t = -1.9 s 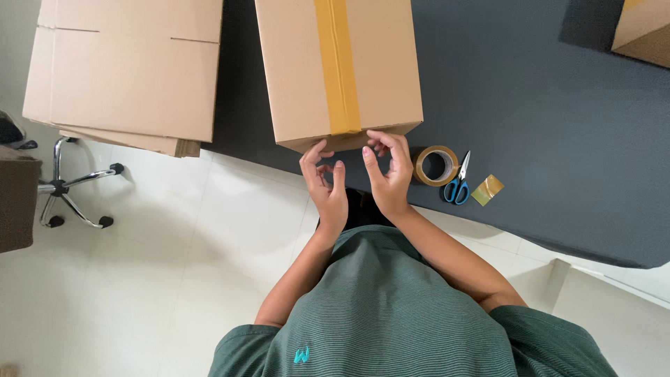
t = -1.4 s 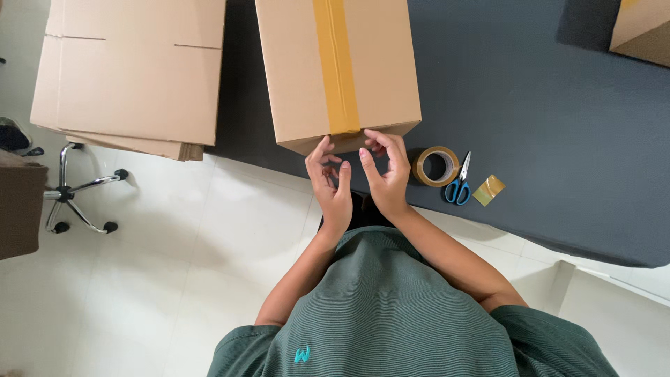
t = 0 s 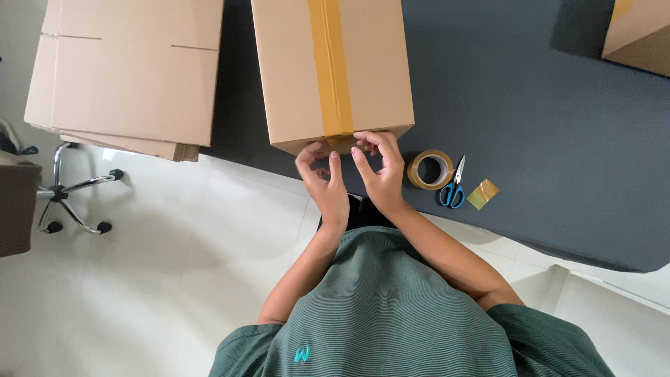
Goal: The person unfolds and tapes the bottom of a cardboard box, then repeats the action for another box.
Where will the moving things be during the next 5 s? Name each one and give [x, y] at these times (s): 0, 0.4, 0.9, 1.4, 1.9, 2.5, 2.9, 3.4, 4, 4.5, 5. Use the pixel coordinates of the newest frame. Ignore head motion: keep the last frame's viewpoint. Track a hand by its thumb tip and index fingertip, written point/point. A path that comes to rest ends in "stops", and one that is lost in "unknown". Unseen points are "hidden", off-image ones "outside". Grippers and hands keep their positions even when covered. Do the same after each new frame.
cardboard box being taped: [333, 67] [333, 67] [333, 67] [333, 67] [333, 67] [333, 61] [333, 64] [329, 55] [323, 14] [330, 21] [326, 37]
left hand: [334, 152]/[317, 145] [338, 153]/[326, 146] [339, 151]/[337, 154] [334, 148]/[334, 154] [334, 145]/[334, 152] [333, 146]/[332, 148] [337, 157]/[328, 153] [317, 161]/[321, 156] [355, 126]/[349, 89] outside outside
right hand: [353, 147]/[355, 133] [352, 147]/[356, 136] [361, 144]/[363, 138] [352, 147]/[359, 151] [350, 145]/[362, 159] [329, 138]/[350, 111] [329, 142]/[351, 113] [324, 141]/[348, 111] [345, 115]/[344, 110] [345, 108]/[349, 113] [430, 86]/[400, 93]

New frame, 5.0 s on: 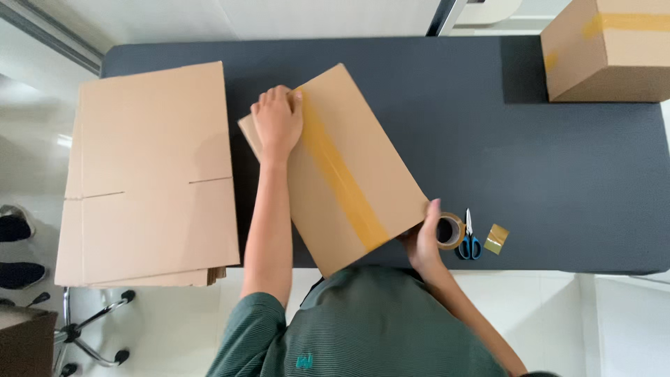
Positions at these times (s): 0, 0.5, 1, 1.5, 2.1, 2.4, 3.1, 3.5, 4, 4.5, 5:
cardboard box being taped: [335, 170] [353, 122] [365, 170] [354, 204] [352, 206] [352, 206] [351, 194] [352, 195] [350, 205] stops
left hand: [300, 94]/[292, 99] [201, 207]/[231, 197] [258, 208]/[270, 200] [262, 238]/[262, 198] [302, 239]/[315, 221] [258, 302]/[305, 238] [287, 226]/[236, 215] [295, 227]/[271, 177] [342, 167]/[348, 160] [354, 219]/[359, 198] [366, 219]/[369, 197]
right hand: [436, 196]/[405, 194] [466, 176]/[446, 173] [474, 195]/[444, 176] [447, 213]/[444, 180] [394, 235]/[386, 207] [422, 220]/[399, 215] [406, 240]/[409, 195] [385, 223]/[390, 199] [356, 260]/[363, 214] [359, 258]/[366, 218] [460, 245]/[474, 255]

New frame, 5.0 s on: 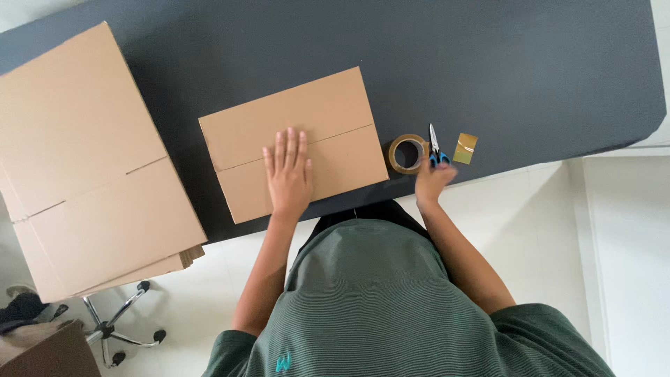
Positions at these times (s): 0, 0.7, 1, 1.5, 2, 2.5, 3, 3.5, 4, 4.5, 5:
roll of brown packing tape: [408, 154] [359, 108] [297, 148] [220, 163] [207, 168] [210, 168] [208, 168] [211, 168] [214, 168] [219, 168] [360, 127]
left hand: [307, 160]/[305, 134] [325, 146]/[325, 125] [238, 172]/[246, 150] [187, 174]/[210, 167] [202, 171]/[207, 171] [182, 172]/[189, 175] [192, 175]/[198, 178] [216, 170]/[225, 174] [246, 172]/[236, 172] [238, 193]/[187, 144] [244, 189]/[193, 137]
right hand: [424, 160]/[439, 167] [374, 107]/[392, 90] [303, 158]/[314, 139] [226, 168]/[233, 157] [218, 173]/[214, 165] [232, 166]/[199, 165] [234, 159]/[197, 163] [232, 157]/[196, 163] [229, 157]/[200, 164] [231, 159]/[203, 165] [375, 125]/[342, 116]

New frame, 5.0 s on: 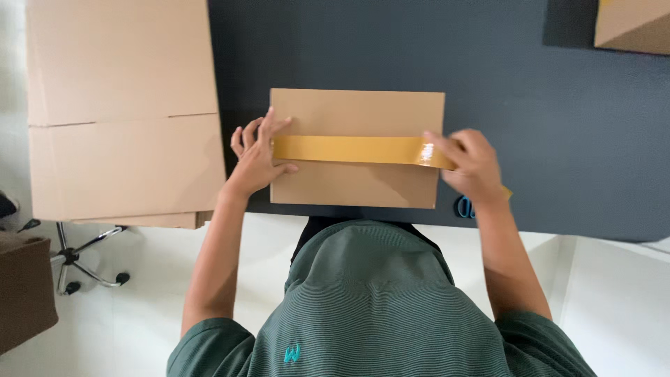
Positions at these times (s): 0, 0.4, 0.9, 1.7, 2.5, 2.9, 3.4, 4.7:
cardboard box being taped: [356, 149] [355, 146] [355, 147] [359, 147] [339, 142] [343, 146] [403, 138] [424, 131]
roll of brown packing tape: [442, 153] [473, 156] [461, 155] [478, 156] [464, 161] [464, 161] [464, 161] [440, 141]
left hand: [301, 174]/[271, 108] [307, 168]/[279, 108] [307, 169]/[283, 111] [485, 194]/[473, 141] [277, 141]/[272, 157] [255, 148]/[261, 153] [342, 160]/[366, 154] [435, 200]/[401, 125]
right hand: [450, 155]/[428, 137] [480, 150]/[459, 139] [464, 152]/[451, 139] [472, 162]/[471, 130] [440, 154]/[423, 152] [460, 157]/[453, 134] [394, 184]/[420, 140] [456, 166]/[481, 156]

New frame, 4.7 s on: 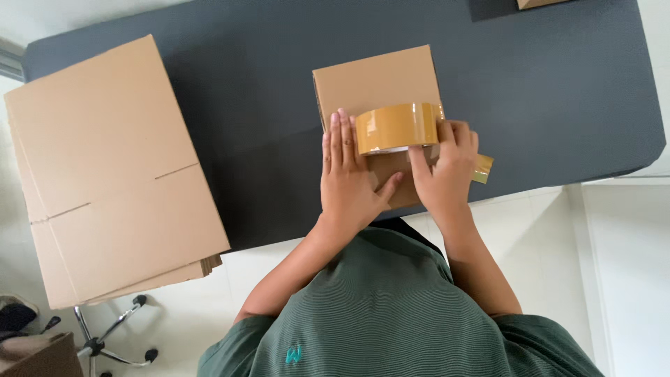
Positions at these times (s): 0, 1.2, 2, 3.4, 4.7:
cardboard box being taped: [381, 124] [367, 132] stops
roll of brown packing tape: [398, 128] [416, 131] [407, 136] [376, 110] [383, 111]
blue-handled scissors: hidden [452, 178] [486, 212] [356, 176] [368, 178]
left hand: [404, 177]/[352, 121] [367, 114]/[387, 92] [376, 147]/[397, 138] [347, 107]/[361, 111] [357, 104]/[368, 113]
right hand: [412, 141]/[430, 127] [443, 193]/[457, 188] [473, 217]/[484, 217] [345, 193]/[369, 194] [363, 194]/[381, 194]

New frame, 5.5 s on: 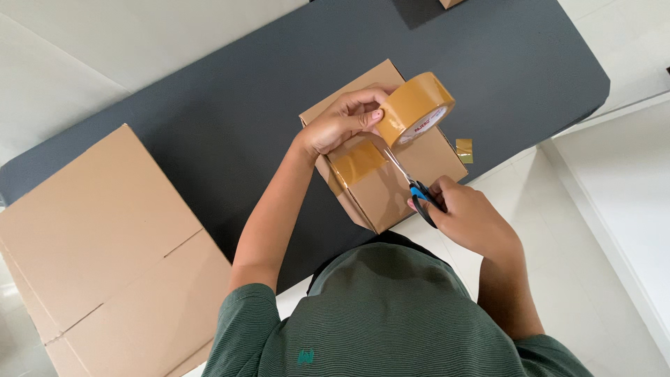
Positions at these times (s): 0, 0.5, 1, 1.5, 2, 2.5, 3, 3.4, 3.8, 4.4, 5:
roll of brown packing tape: [418, 108] [487, 83] [502, 158] [444, 136] [442, 138] [442, 138] [442, 138] hidden hidden hidden hidden
blue-handled scissors: [416, 188] [500, 155] [439, 149] [443, 160] [457, 161] [457, 161] [457, 161] hidden hidden hidden hidden
left hand: [386, 115]/[396, 118] [433, 108]/[443, 109] [495, 176]/[493, 162] [441, 157]/[442, 147] [450, 203]/[440, 182] [384, 217]/[363, 187] [374, 182]/[334, 149] [373, 182]/[335, 150] [371, 181]/[334, 149] [372, 183]/[333, 148] [380, 185]/[328, 150]
right hand: [421, 203]/[429, 199] [495, 163]/[502, 171] [454, 165]/[462, 159] [438, 170]/[453, 163] [471, 141]/[468, 135] [405, 139]/[398, 132] [393, 160]/[388, 161] [390, 161]/[385, 160] [379, 164]/[381, 161] [378, 162]/[382, 163] [370, 162]/[371, 166]

